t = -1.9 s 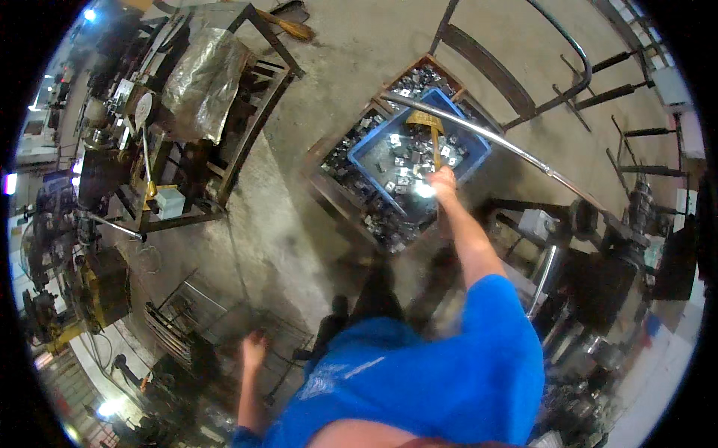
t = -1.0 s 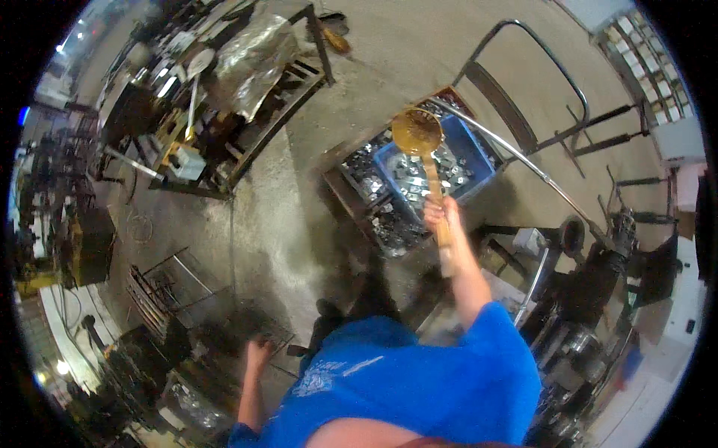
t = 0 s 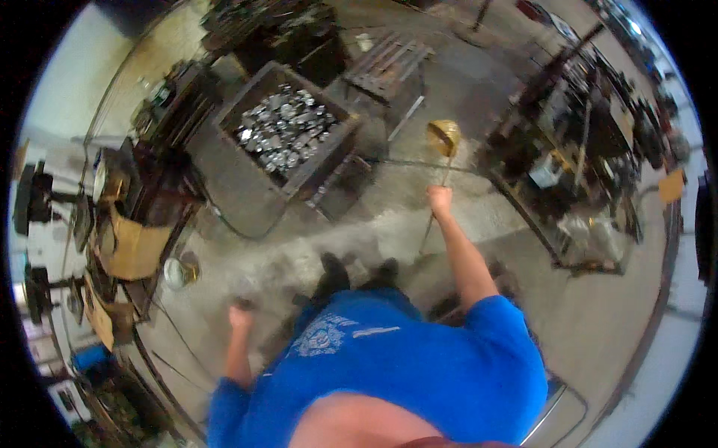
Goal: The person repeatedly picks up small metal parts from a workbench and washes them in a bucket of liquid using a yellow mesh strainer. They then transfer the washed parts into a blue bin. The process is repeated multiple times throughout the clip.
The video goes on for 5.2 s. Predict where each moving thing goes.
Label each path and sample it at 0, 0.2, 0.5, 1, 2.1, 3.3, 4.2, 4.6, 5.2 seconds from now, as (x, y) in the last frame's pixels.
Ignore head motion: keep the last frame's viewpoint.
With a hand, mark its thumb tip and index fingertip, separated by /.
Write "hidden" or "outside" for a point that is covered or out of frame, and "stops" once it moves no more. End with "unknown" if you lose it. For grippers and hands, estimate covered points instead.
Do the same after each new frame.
yellow mesh strainer with long handle: (447, 151) (397, 156) (391, 124) (368, 35) (238, 43) (207, 37) stops
left hand: (249, 308)/(245, 302) (242, 316)/(240, 306) (224, 308)/(223, 301) (191, 235)/(193, 228) (170, 72)/(174, 68) outside outside outside outside
right hand: (428, 194)/(429, 198) (395, 192)/(396, 193) (385, 193)/(387, 193) (346, 80)/(346, 81) (222, 71)/(224, 71) (167, 59)/(176, 57) (164, 52)/(173, 51) stops

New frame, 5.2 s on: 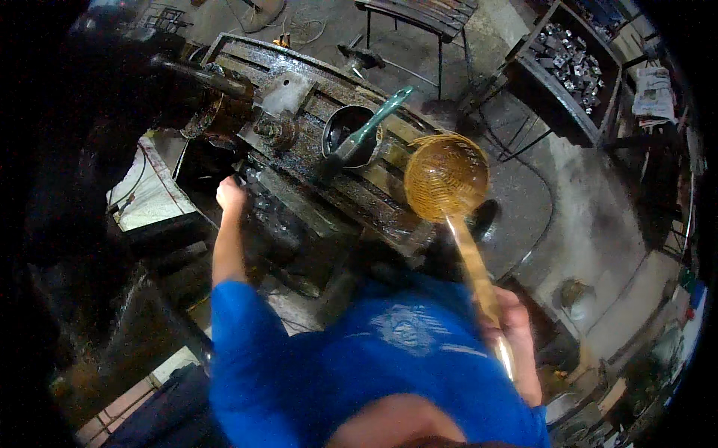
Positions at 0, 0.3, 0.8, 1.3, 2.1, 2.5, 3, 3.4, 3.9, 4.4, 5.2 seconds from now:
yellow mesh strainer with long handle: (453, 216) (458, 217) (456, 221) (457, 220) (454, 225) (453, 224) (450, 224) (459, 226) (454, 227) (456, 217) (467, 224)
small square metal parts: (238, 180) (285, 201) (426, 179) (433, 174) (437, 175) (436, 173) (431, 173) (434, 175) hidden hidden hidden
small square metal parts: hidden hidden hidden hidden hidden hidden (223, 167) (243, 209) (447, 168) hidden hidden
left hand: (243, 185)/(236, 182) (300, 202)/(287, 189) (320, 181)/(314, 169) (247, 165)/(241, 152) (246, 160)/(245, 150) (247, 159)/(246, 149) (229, 165)/(218, 159) (257, 214)/(238, 197) (440, 194)/(461, 165) (238, 181)/(227, 164) (240, 178)/(238, 167)
right hand: (503, 314)/(478, 298) (513, 309)/(485, 290) (515, 313)/(490, 294) (513, 318)/(488, 304) (497, 321)/(475, 315) (487, 319)/(471, 313) (496, 323)/(475, 311) (502, 313)/(482, 299) (507, 303)/(488, 293) (517, 305)/(494, 296) (528, 315)/(507, 307)

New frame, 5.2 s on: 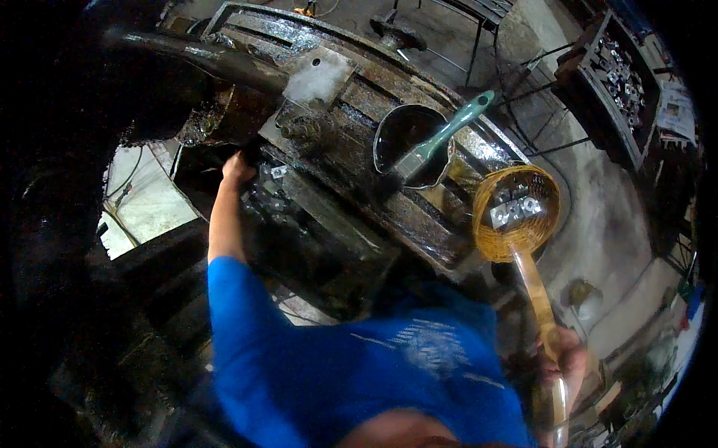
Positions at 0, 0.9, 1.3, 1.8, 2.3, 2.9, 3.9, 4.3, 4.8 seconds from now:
yellow mesh strainer with long handle: (521, 250) (522, 252) (526, 259) (535, 277) (535, 269) (526, 253) stops
small square metal parts: hidden (233, 160) (235, 188) (501, 203) (348, 184) hidden hidden hidden hidden
left hand: (250, 167)/(247, 153) (231, 151)/(226, 151) (225, 192)/(229, 180) (511, 229)/(504, 184) (361, 191)/(350, 171) (240, 175)/(225, 164) (248, 171)/(246, 158) (248, 167)/(245, 158) (252, 162)/(244, 148)
right hand: (568, 352)/(549, 339) (568, 349)/(545, 339) (566, 339)/(543, 330) (561, 338)/(544, 331) (566, 329)/(547, 324) (576, 344)/(550, 334) (565, 352)/(543, 338) (562, 358)/(538, 341) (563, 358)/(536, 344)

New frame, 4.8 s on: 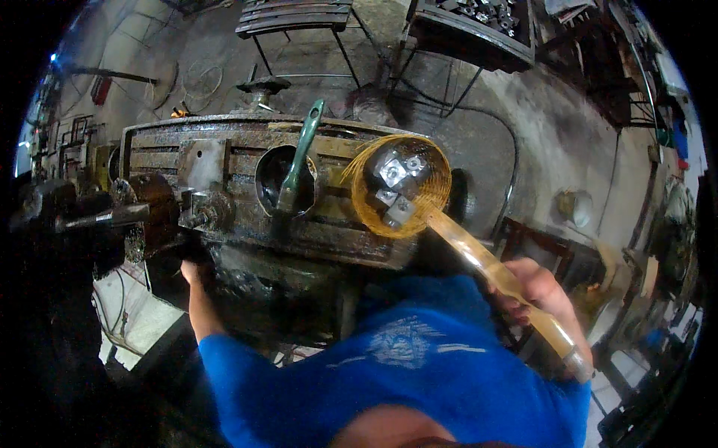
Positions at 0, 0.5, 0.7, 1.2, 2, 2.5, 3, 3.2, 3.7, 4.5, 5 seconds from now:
yellow mesh strainer with long handle: (430, 214) (438, 218) (442, 220) (450, 225) (454, 232) (432, 213) (454, 208) (454, 208) (457, 211) (441, 218) (448, 225)
small square metal parts: hidden (188, 275) (213, 306) (371, 195) (422, 165) hidden hidden hidden hidden hidden hidden
small square metal parts: hidden hidden hidden hidden hidden hidden hidden hidden hidden (189, 280) (375, 215)
left hand: (206, 252)/(195, 243) (196, 277)/(185, 281) (225, 305)/(208, 304) (384, 224)/(371, 196) (438, 193)/(433, 184) (199, 262)/(186, 257) (196, 255)/(189, 251) (193, 252)/(188, 250) (194, 253)/(188, 254) (195, 279)/(180, 284) (404, 234)/(395, 209)
right hand: (529, 292)/(498, 291) (526, 282)/(498, 279) (525, 268)/(498, 270) (519, 252)/(499, 261) (516, 248)/(500, 259) (539, 261)/(509, 262) (552, 260)/(530, 264) (552, 248)/(529, 267) (551, 257)/(532, 272) (531, 272)/(505, 271) (526, 255)/(501, 261)

